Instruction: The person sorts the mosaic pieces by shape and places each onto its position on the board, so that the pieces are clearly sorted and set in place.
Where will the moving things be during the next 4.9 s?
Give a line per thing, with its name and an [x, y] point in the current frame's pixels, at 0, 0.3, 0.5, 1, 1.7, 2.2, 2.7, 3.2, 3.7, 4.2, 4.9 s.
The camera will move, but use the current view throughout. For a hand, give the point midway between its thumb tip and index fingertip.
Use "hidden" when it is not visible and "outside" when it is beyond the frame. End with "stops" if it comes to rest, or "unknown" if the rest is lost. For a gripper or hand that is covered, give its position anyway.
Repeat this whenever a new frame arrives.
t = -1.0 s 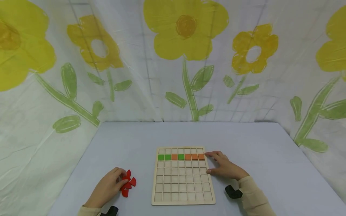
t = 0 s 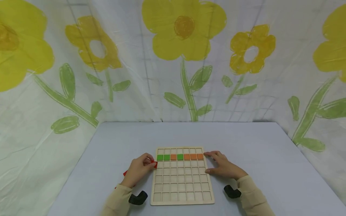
red quarter-circle mosaic piece: [125, 173] [125, 173] [125, 173] [125, 173] [125, 173] [125, 173] [127, 173] [128, 174] [139, 163] [159, 161] [166, 164]
left hand: [152, 163] [157, 163] [157, 163] [158, 163] [149, 158] [126, 170] [125, 175] [126, 175] [139, 164] [159, 164] [165, 164]

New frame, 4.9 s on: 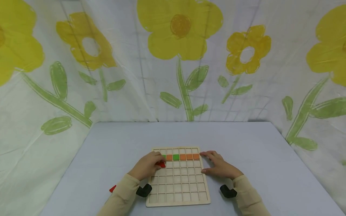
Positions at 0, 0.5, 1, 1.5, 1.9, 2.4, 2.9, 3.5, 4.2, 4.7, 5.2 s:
red quarter-circle mosaic piece: [127, 184] [127, 184] [127, 184] [127, 184] [128, 183] [135, 182] [136, 181] [154, 170] [170, 165] stops
left hand: [161, 165] [162, 164] [158, 163] [130, 178] [126, 187] [133, 182] [137, 183] [155, 173] [171, 166] [170, 163] [162, 160]

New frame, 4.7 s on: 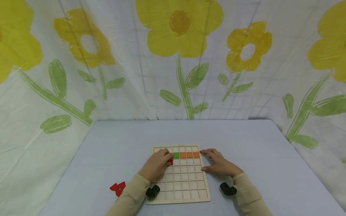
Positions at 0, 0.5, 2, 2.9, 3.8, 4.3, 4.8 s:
red quarter-circle mosaic piece: [122, 185] hidden [127, 181] [163, 165] [175, 163] stops
left hand: [170, 161] [163, 158] [129, 183] [164, 166] [175, 164] [175, 163] [173, 160]

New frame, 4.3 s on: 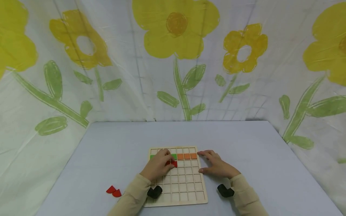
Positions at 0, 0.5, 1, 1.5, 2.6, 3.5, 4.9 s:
red quarter-circle mosaic piece: [111, 190] [111, 190] [111, 190] [110, 190] [133, 174] [178, 165] [181, 163]
left hand: [172, 164] [170, 162] [127, 169] [109, 192] [133, 176] [177, 165] [135, 171]

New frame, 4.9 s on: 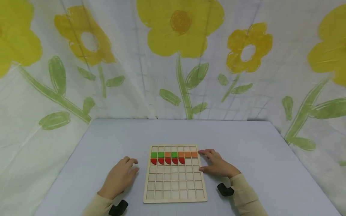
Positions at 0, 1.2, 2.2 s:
red quarter-circle mosaic piece: hidden [147, 176] [187, 163]
left hand: [136, 168] [148, 178] [187, 167]

